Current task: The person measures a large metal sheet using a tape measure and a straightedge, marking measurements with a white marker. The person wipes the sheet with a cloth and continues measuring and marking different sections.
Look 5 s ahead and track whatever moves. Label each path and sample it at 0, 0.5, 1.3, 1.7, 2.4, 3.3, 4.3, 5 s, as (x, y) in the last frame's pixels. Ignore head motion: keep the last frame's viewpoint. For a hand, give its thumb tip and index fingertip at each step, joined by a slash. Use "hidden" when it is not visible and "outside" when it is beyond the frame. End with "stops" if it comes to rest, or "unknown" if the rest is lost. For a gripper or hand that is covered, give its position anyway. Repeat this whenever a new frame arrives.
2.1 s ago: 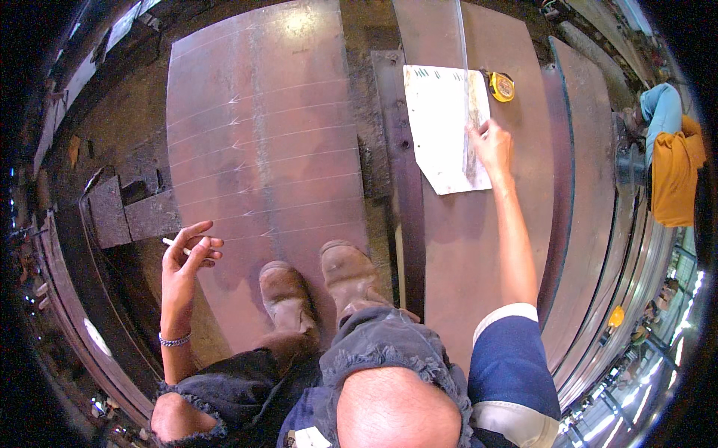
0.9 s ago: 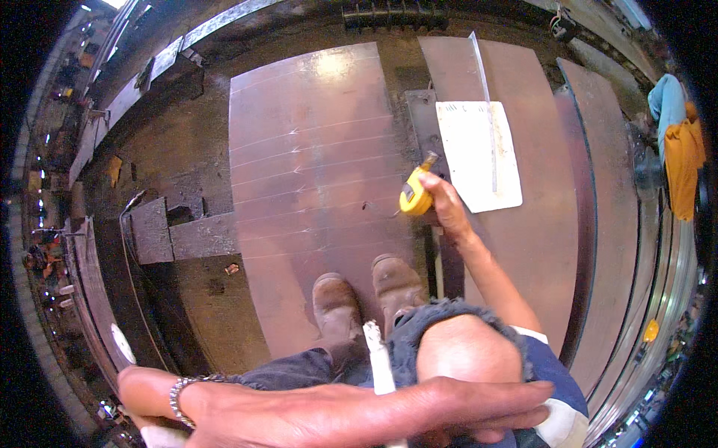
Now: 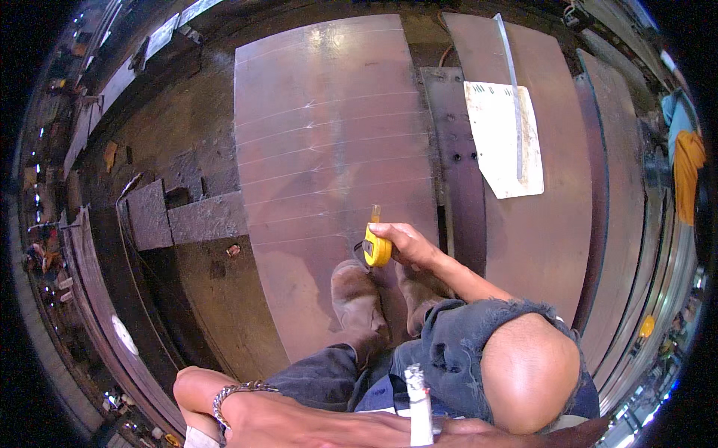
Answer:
yellow tape measure: (376, 248) (375, 251) (368, 258) (361, 264) (343, 273) (290, 286) (236, 251) (232, 244)
cigarette: (420, 405) (414, 375) (311, 213) (323, 257) (319, 262) (277, 272) (219, 229) (216, 220)
right hand: (374, 226)/(370, 245) (370, 237)/(367, 247) (361, 268)/(362, 257) (365, 252)/(366, 247) (363, 262)/(368, 268) (399, 261)/(400, 265) (439, 213)/(444, 224) (439, 216)/(447, 229)

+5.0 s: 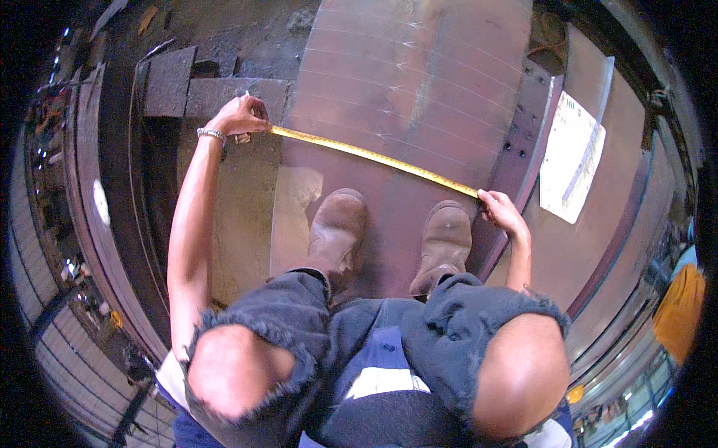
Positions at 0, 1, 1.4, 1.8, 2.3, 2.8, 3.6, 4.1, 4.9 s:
yellow tape measure: (256, 125) (262, 134) (272, 132) stops
cigarette: (247, 95) (259, 101) (264, 103) stops
left hand: (267, 126)/(258, 121) (274, 136)/(268, 129) (282, 134)/(280, 129) (283, 134)/(275, 129) (283, 134)/(276, 128) (275, 134)/(268, 132) stops

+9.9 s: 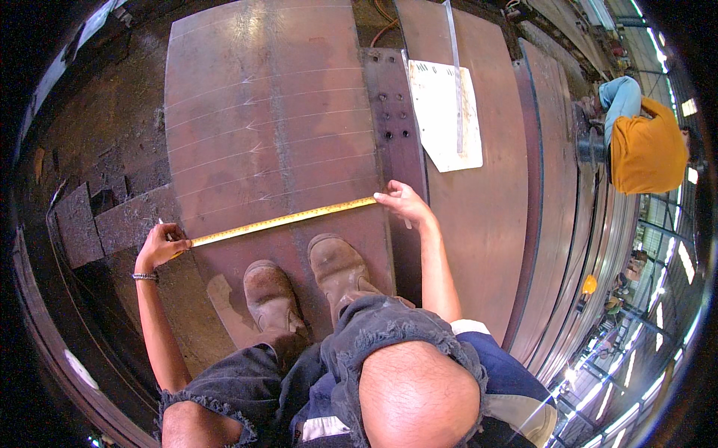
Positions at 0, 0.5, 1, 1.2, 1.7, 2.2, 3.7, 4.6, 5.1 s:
cigarette: (159, 221) (160, 222) (161, 221) (160, 222) (160, 222) (162, 221) hidden (153, 214) (161, 204)
left hand: (188, 245)/(180, 244) (188, 245)/(178, 245) (188, 245)/(181, 245) (188, 245)/(181, 245) (188, 244)/(179, 243) (188, 244)/(180, 242) (191, 245)/(186, 245) (182, 231)/(177, 230) (181, 213)/(182, 208)

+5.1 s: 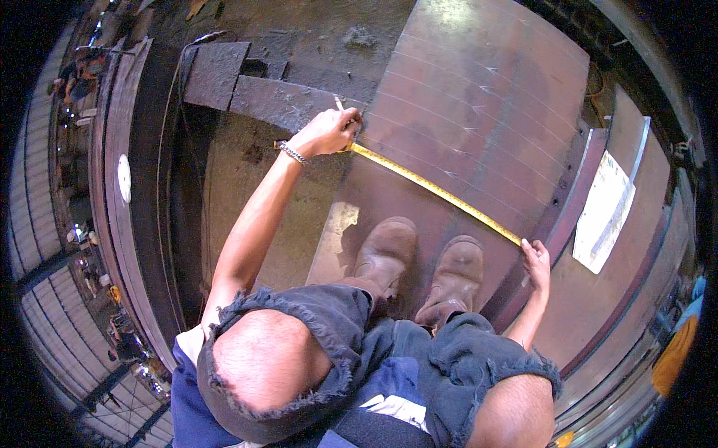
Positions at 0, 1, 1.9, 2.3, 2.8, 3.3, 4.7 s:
yellow tape measure: (344, 144) (343, 148) (343, 150) (343, 150) (342, 151) stops
cigarette: (339, 104) (342, 114) (341, 116) (341, 117) (337, 116) (335, 120) (344, 120)
left hand: (354, 126)/(355, 122) (355, 155)/(342, 146) (355, 156)/(342, 148) (356, 156)/(342, 147) (352, 157)/(338, 149) (349, 159)/(335, 152) (353, 158)/(345, 149)

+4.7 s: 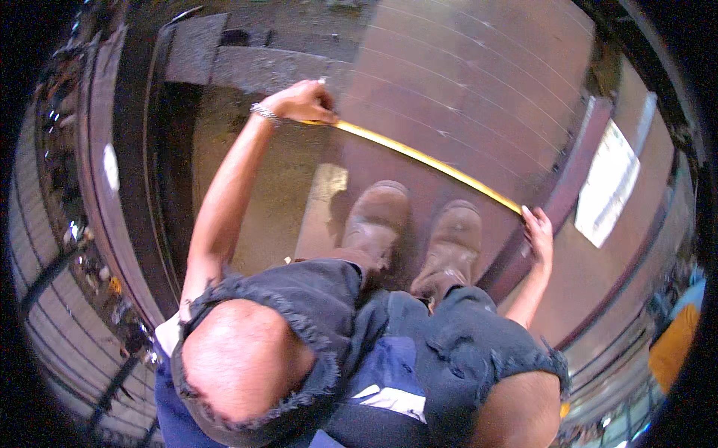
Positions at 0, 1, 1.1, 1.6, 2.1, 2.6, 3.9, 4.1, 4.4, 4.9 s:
white chalk marker: (528, 248) (527, 247) (527, 248) (530, 215) (531, 169) (503, 165) (464, 152) (464, 152) (461, 151) (477, 150)
right hand: (525, 208)/(529, 216) (525, 206)/(529, 216) (525, 207)/(529, 216) (541, 210)/(538, 218) (518, 172)/(505, 173) (497, 159)/(492, 164) (454, 150)/(451, 157) (454, 150)/(450, 157) (450, 152)/(451, 158) (468, 143)/(461, 149)

